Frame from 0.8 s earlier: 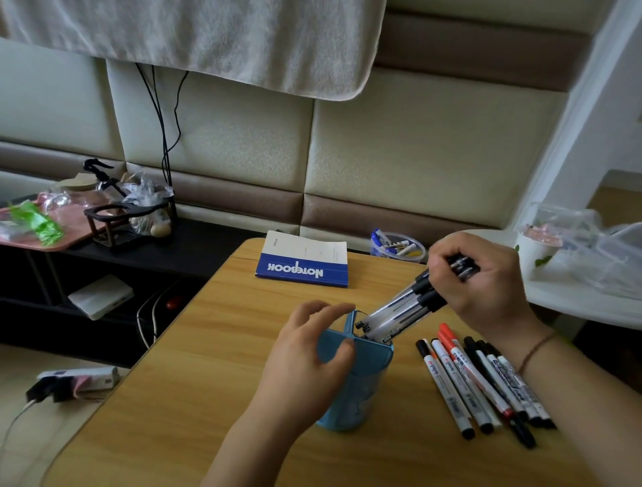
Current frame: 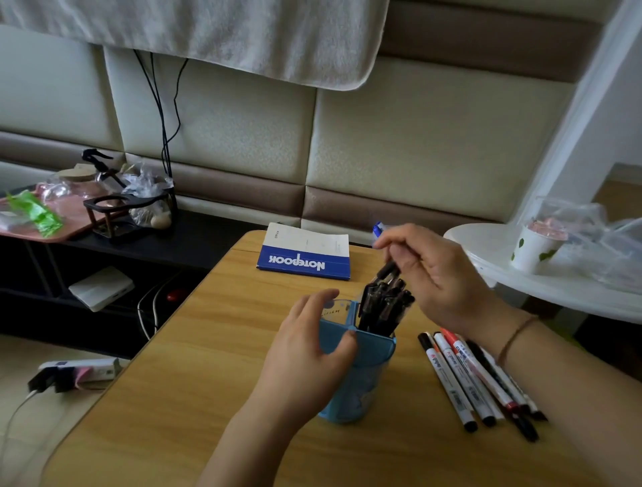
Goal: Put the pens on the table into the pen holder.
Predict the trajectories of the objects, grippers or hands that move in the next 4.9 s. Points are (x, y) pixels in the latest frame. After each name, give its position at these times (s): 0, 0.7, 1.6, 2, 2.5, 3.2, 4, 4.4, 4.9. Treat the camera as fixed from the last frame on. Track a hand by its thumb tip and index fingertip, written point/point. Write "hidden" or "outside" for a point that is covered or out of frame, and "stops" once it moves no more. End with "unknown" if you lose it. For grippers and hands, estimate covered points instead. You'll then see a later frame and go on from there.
bunch of black gel pens: (382, 304) (331, 296) stops
bunch of red-capped markers: (478, 370) (478, 370) (467, 362) (447, 372) (458, 356) (410, 375) (411, 280) (374, 313) (379, 307)
left hand: (356, 329)/(344, 283) (356, 326)/(340, 277) (353, 318)/(337, 301) (351, 320)/(336, 303) (351, 324)/(349, 312) (336, 311)/(340, 303) stops
right hand: (391, 246)/(375, 245) (377, 283)/(346, 244) (439, 349)/(447, 347) (418, 366)/(425, 356) (426, 351)/(430, 340) (377, 367)/(395, 366) (408, 226)/(402, 250) (349, 275)/(354, 270) (496, 362)/(516, 352)

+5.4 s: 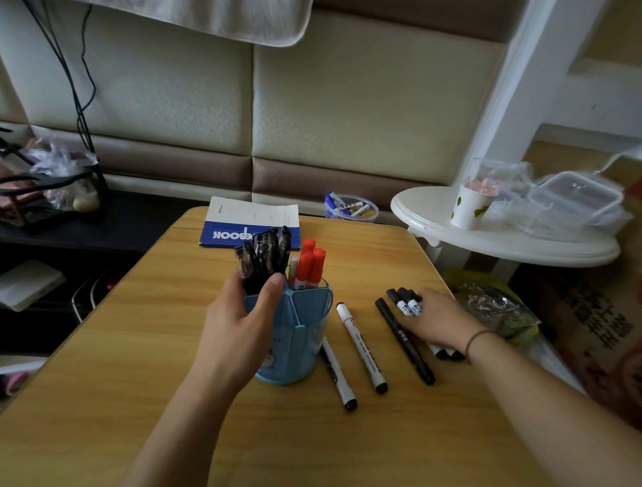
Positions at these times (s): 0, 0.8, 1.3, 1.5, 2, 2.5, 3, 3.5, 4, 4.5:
blue pen holder: (294, 333) (289, 337) (284, 338) (283, 338) (289, 336) (288, 339) (287, 339) stops
bunch of black-capped white markers: (426, 321) (351, 258) (313, 267) stops
bunch of two white markers and one black marker: (361, 349) (361, 349) (361, 349) (361, 349) (351, 333) (352, 263) (323, 253) (290, 266) (311, 258) (292, 300)
left hand: (280, 274)/(281, 262) (273, 273)/(281, 268) (273, 274)/(277, 266) (261, 261)/(273, 264) (235, 269)/(267, 266) (232, 270)/(272, 257) (240, 265)/(271, 272) (237, 262)/(272, 261) (228, 262)/(272, 260) (248, 267)/(272, 256)
right hand: (394, 316)/(416, 303) (319, 230)/(337, 239) (311, 259)/(330, 224) (372, 268)/(391, 264) (356, 344)/(360, 304) (397, 203)/(382, 239) (350, 204)/(336, 228) (268, 231)/(281, 211) (307, 215)/(271, 232) (305, 267)/(343, 202)

